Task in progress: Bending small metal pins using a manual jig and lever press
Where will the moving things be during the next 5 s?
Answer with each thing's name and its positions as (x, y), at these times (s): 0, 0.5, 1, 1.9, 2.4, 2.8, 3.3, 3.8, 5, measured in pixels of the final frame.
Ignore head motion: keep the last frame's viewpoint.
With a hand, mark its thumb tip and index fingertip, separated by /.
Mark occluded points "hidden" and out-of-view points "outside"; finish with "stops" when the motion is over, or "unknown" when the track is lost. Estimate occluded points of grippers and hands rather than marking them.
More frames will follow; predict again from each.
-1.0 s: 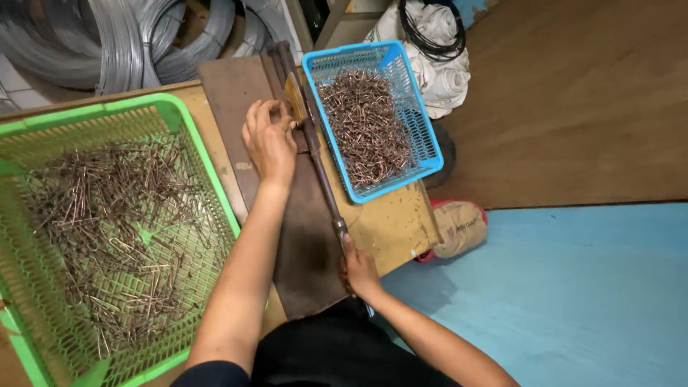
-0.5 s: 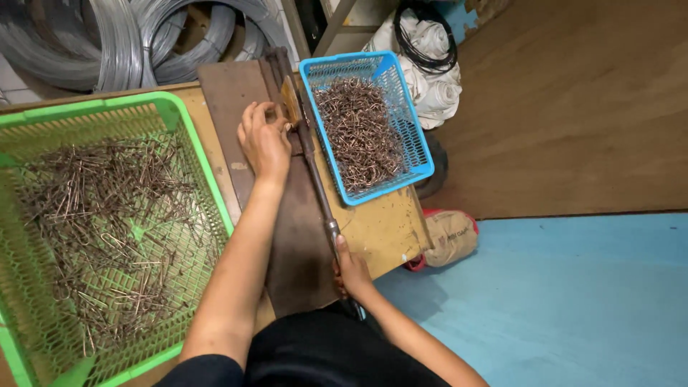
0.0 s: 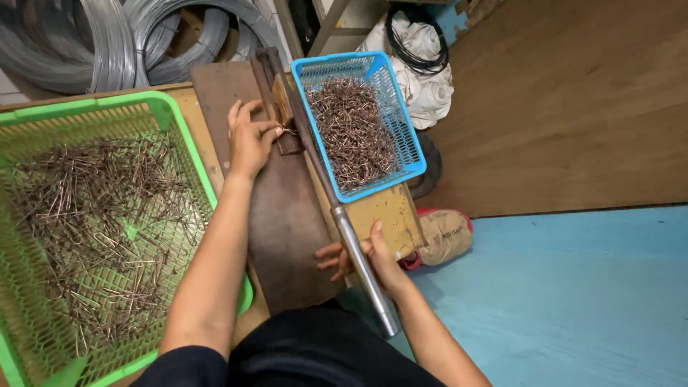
steel press lever with silver handle: (339, 213) (335, 222) (319, 222) stops
small bent copper pin: (288, 131) (278, 150) (277, 145) hidden hidden hidden hidden hidden hidden
left hand: (280, 131)/(280, 127) (270, 152)/(267, 148) (264, 154)/(260, 149) (336, 132)/(332, 128) (310, 135)/(308, 117) (186, 208)/(192, 205) (146, 266)/(142, 254) (136, 258)/(123, 247) (185, 239)/(182, 228)
right hand: (376, 221)/(341, 273) (363, 222)/(332, 270) (332, 232)/(343, 243) (352, 127)/(358, 130) (361, 132)/(362, 126) (217, 200)/(212, 194) (174, 251)/(168, 248) (170, 256)/(168, 242) (217, 221)/(211, 212)

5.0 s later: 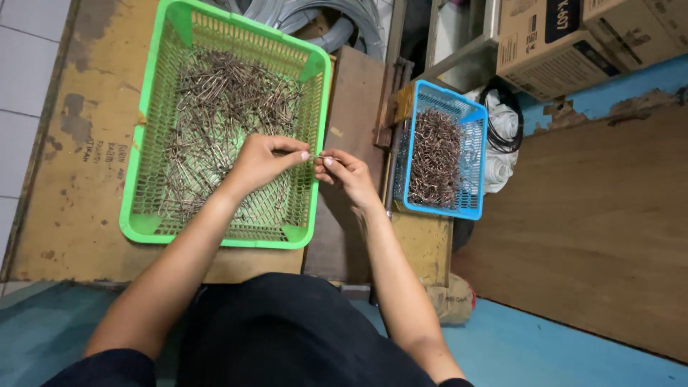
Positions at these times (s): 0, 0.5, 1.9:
steel press lever with silver handle: (385, 200) (385, 200) (424, 205)
small straight copper pin: (315, 157) (328, 154) (369, 117)
left hand: (308, 157)/(307, 148) (320, 155)/(322, 149) (368, 116)/(369, 112)
right hand: (326, 160)/(322, 152) (340, 155)/(335, 147) (448, 194)/(425, 194)

